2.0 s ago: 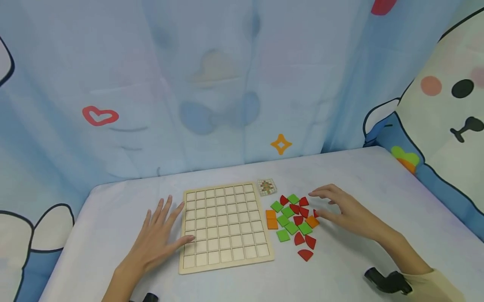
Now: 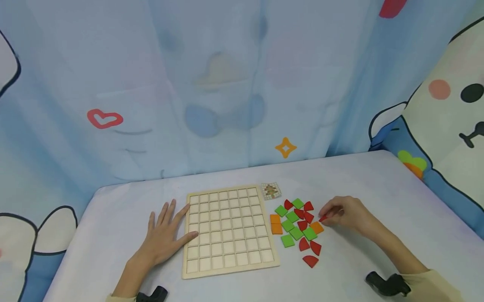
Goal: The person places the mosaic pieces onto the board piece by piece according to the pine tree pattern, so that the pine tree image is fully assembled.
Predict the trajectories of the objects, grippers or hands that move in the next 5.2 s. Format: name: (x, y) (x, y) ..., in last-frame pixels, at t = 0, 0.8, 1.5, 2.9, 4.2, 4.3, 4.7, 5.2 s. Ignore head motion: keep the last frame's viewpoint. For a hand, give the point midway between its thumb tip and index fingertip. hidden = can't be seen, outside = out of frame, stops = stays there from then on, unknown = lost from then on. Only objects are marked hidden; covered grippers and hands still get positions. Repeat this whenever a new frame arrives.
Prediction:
small red triangle tile: (323, 218) (298, 206) (231, 196) (224, 197) stops
right hand: (332, 217) (308, 202) (245, 194) (235, 194) (234, 196) (234, 196) (235, 196) (255, 211)

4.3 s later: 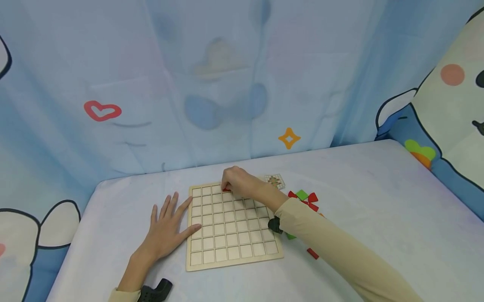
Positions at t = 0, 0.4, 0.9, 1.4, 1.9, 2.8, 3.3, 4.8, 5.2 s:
red quarter-circle tile: (312, 254) (312, 254) (312, 254) (312, 254) (315, 250) (317, 255) (294, 246) (217, 199) (217, 200)
right hand: (237, 188) (238, 188) (259, 203) (304, 243) (321, 256) (323, 259) (305, 245) (229, 196) (229, 197)

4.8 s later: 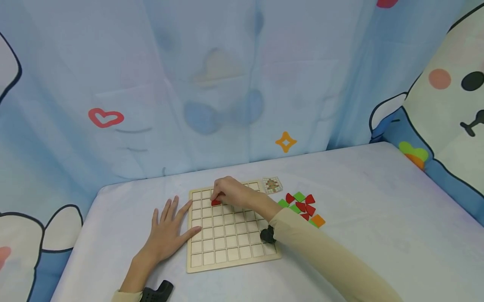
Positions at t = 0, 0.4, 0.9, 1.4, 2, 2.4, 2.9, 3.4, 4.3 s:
right hand: (228, 199) (228, 200) (228, 201) (229, 200) (268, 213) (300, 231) stops

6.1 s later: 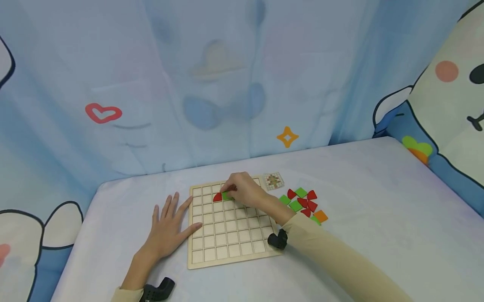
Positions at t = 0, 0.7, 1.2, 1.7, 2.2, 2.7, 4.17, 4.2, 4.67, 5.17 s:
red quarter-circle tile: hidden hidden hidden hidden hidden hidden (308, 232) (308, 232) (292, 219) (251, 199)
right hand: (238, 193) (238, 194) (238, 195) (239, 194) (247, 203) (298, 228) (314, 235) (314, 235) (298, 222) (260, 197)

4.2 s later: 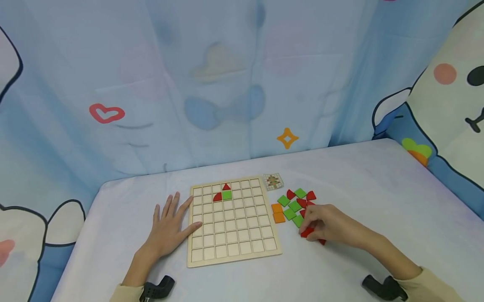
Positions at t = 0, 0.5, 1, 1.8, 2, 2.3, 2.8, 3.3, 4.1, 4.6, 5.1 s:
red quarter-circle tile: (307, 232) (291, 219) (250, 199) (237, 194) stops
right hand: (313, 235) (297, 222) (259, 197) (248, 191) (247, 191) (247, 190) (247, 192) (255, 192) (325, 235) (329, 234) (329, 234)

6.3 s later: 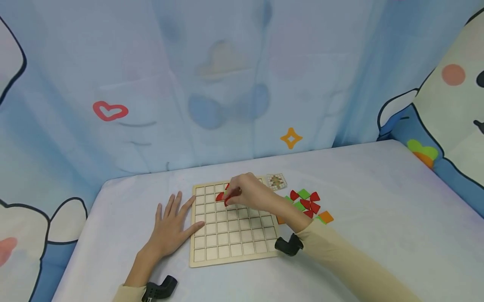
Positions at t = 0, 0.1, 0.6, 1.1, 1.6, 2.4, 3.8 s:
red quarter-circle tile: (228, 203) (220, 200) (208, 207) stops
right hand: (240, 203) (234, 199) (219, 204) (222, 204) (222, 205) (223, 207) (309, 230)

